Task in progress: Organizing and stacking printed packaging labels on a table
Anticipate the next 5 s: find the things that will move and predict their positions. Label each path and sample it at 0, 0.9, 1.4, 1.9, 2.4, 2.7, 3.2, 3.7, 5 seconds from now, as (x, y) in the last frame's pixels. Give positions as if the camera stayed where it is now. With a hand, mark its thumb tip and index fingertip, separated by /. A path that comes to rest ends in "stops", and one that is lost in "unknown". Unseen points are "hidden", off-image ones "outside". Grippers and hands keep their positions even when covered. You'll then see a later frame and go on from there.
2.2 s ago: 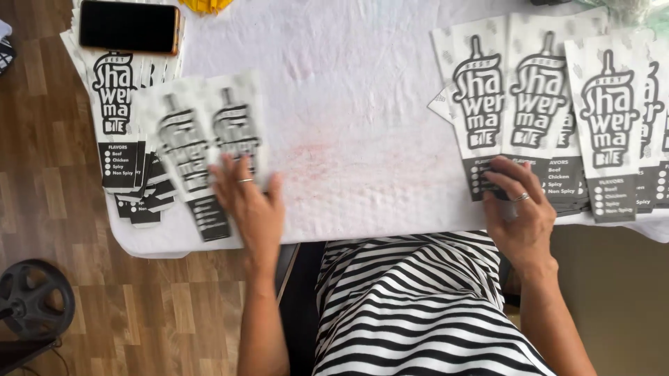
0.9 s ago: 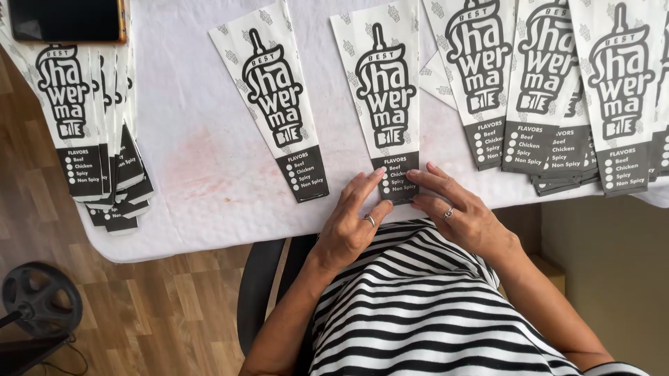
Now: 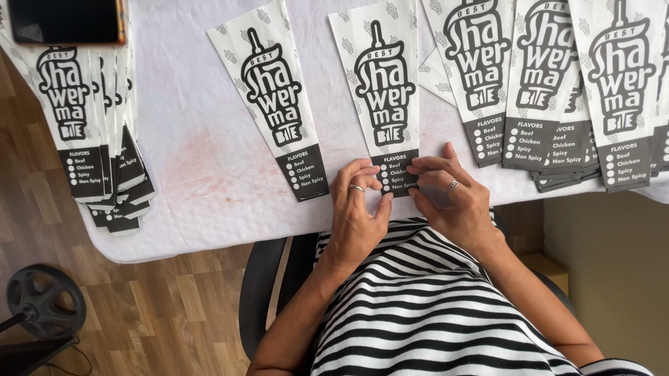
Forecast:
printed shawarma paper sleeve: (384, 97) (384, 101) (382, 100) (472, 61) stops
printed shawarma paper sleeve: (273, 100) (273, 100) (269, 103) (372, 88) (371, 87) (371, 86) (371, 85) (370, 86) (545, 100)
stack of printed shawarma sleeves: (565, 81) (565, 81) (565, 81) (565, 81) (565, 81) (565, 81) (565, 81) (565, 81) (531, 72)
left hand: (390, 192)/(379, 194) (387, 192)/(375, 183) (335, 180)/(332, 166) (398, 189)/(392, 157) (387, 189)/(385, 187) (383, 182)/(377, 186) (381, 180)/(371, 179) (390, 181)/(374, 161) (445, 124)/(411, 82)
right hand: (407, 186)/(417, 185) (398, 192)/(408, 182) (396, 193)/(385, 180) (428, 180)/(421, 165) (409, 183)/(409, 182) (404, 174)/(411, 179) (395, 172)/(403, 166) (405, 175)/(405, 168) (578, 104)/(660, 68)

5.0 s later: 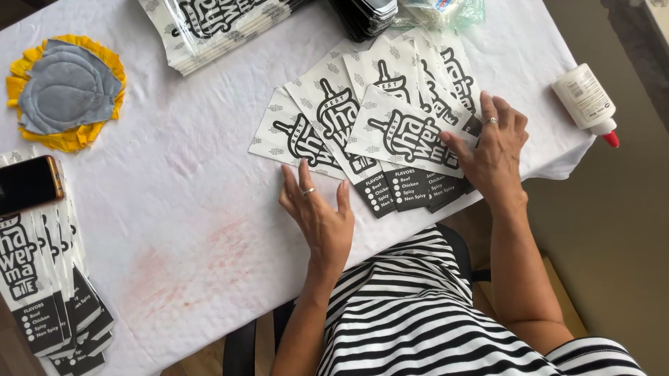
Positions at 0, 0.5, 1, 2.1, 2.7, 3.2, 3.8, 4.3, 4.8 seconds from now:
printed shawarma paper sleeve: (420, 137) (385, 154) (368, 145) (368, 145) (368, 145) (389, 155) (383, 151) hidden hidden
stack of printed shawarma sleeves: (392, 125) (363, 135) (345, 134) (345, 134) (345, 134) (358, 143) (355, 127) (304, 164) (330, 158)
round gray cloth pad with yellow frill: (67, 92) (67, 92) (41, 98) (62, 89) (68, 85) (77, 92) stops
left hand: (346, 181)/(303, 160) (363, 173)/(318, 143) (93, 131)/(74, 120) (88, 122)/(76, 121) (75, 132)/(77, 120) (363, 189)/(313, 160) (346, 182)/(303, 169) (344, 170)/(315, 142) (356, 192)/(337, 178)
right hand: (439, 136)/(482, 95) (393, 172)/(425, 100) (231, 142)/(211, 103) (120, 85)/(124, 82) (296, 59)/(299, 39) (369, 163)/(393, 127) (363, 152)/(390, 130) (357, 160)/(354, 143) (358, 167)/(371, 122)

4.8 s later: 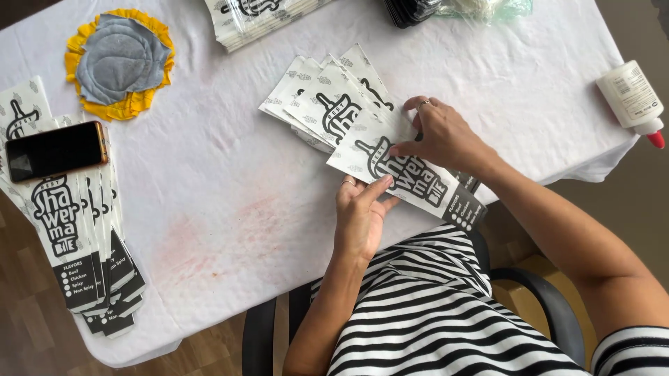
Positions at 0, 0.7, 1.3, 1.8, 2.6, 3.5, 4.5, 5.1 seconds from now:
stack of printed shawarma sleeves: (366, 141) (338, 169) (381, 166) (380, 184) (388, 157) (396, 169) stops
left hand: (392, 176)/(371, 163) (354, 171)/(317, 138) (396, 181)/(335, 134) (312, 202)/(289, 154) (345, 187)/(283, 147) (347, 188)/(306, 158) (350, 190)/(312, 161) (349, 190)/(313, 161)
right hand: (391, 154)/(407, 111) (403, 166)/(401, 136) (431, 176)/(484, 111) (430, 172)/(443, 130) (504, 143)/(512, 137) (490, 161)/(485, 155) (474, 180)/(493, 147) (494, 167)/(496, 153)

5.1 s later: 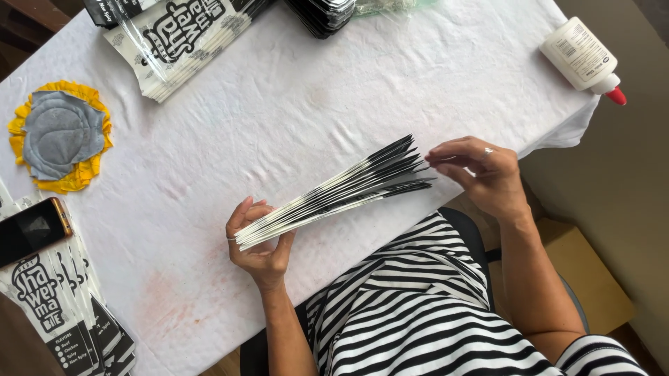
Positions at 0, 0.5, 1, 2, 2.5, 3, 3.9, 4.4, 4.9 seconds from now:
stack of printed shawarma sleeves: (332, 195) (334, 196) (331, 190) (329, 200) (331, 204) (330, 198) (339, 208) (349, 237) (404, 298)
left hand: (295, 220)/(248, 201) (297, 220)/(253, 200) (294, 220)/(252, 205) (296, 221)/(258, 207) (295, 221)/(258, 207) (295, 220)/(257, 205) (272, 234)/(191, 230) (436, 231)/(420, 234) (443, 265)/(436, 261)
right hand: (436, 167)/(433, 154) (432, 169)/(431, 169) (427, 173)/(427, 167) (429, 172)/(419, 149) (429, 162)/(428, 162) (413, 180)/(434, 110) (414, 200)/(420, 174) (423, 229)/(423, 222) (448, 272)/(449, 270)

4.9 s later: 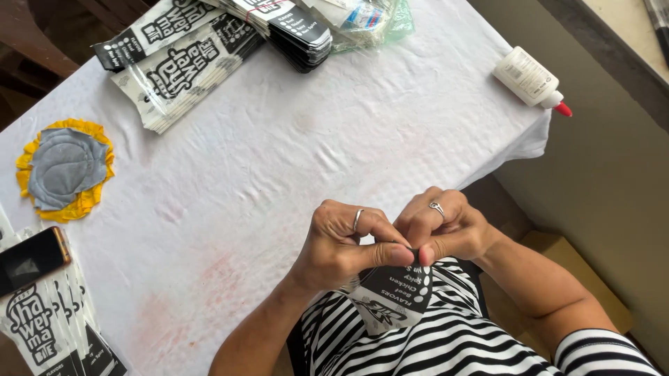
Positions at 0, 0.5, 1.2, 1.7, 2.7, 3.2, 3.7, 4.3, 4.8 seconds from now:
stack of printed shawarma sleeves: (385, 287) (377, 264) (342, 184) (338, 185) hidden hidden hidden hidden hidden
black smartphone in orange case: (29, 259) (29, 259) (29, 259) (29, 259) (29, 259) (29, 259) (29, 259) (18, 272) (37, 188)
printed shawarma paper sleeve: hidden hidden hidden hidden hidden (34, 333) (34, 333) (34, 333) (48, 325)
left hand: (415, 255)/(409, 252) (394, 219)/(385, 215) (301, 213)/(273, 191) (307, 205)/(285, 195) (111, 304)/(83, 301) (51, 355)/(24, 340) (62, 319)/(19, 337) (62, 323)/(13, 336) (87, 310)/(37, 326)
right hand: (419, 260)/(424, 262) (415, 259)/(390, 172) (393, 172)/(394, 137) (394, 168)/(387, 131) unknown

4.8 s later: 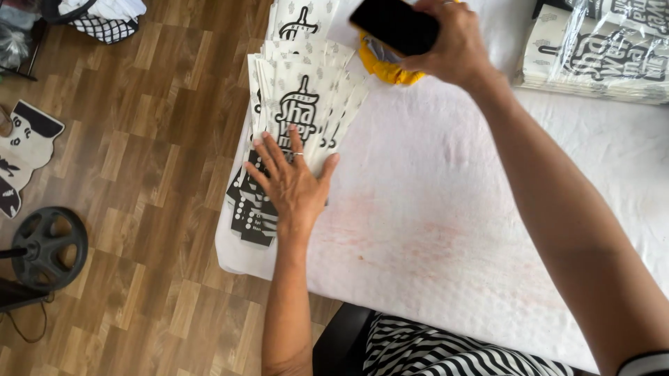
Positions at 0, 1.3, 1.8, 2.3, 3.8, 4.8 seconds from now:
black smartphone in orange case: (395, 25) (403, 40) stops
printed shawarma paper sleeve: (294, 131) (599, 238) (612, 265) (612, 263) outside outside
printed shawarma paper sleeve: hidden (470, 187) (470, 187) (470, 187) (617, 260) (613, 263)
left hand: (336, 153)/(288, 124) (594, 360)/(593, 335) (578, 364)/(584, 355) (583, 352)/(581, 348) (638, 366)/(641, 345) (617, 365)/(616, 359)
right hand: (406, 61)/(414, 10) (602, 352)/(600, 334) (600, 368)/(602, 363) (595, 357)/(599, 358) outside (634, 371)/(641, 374)

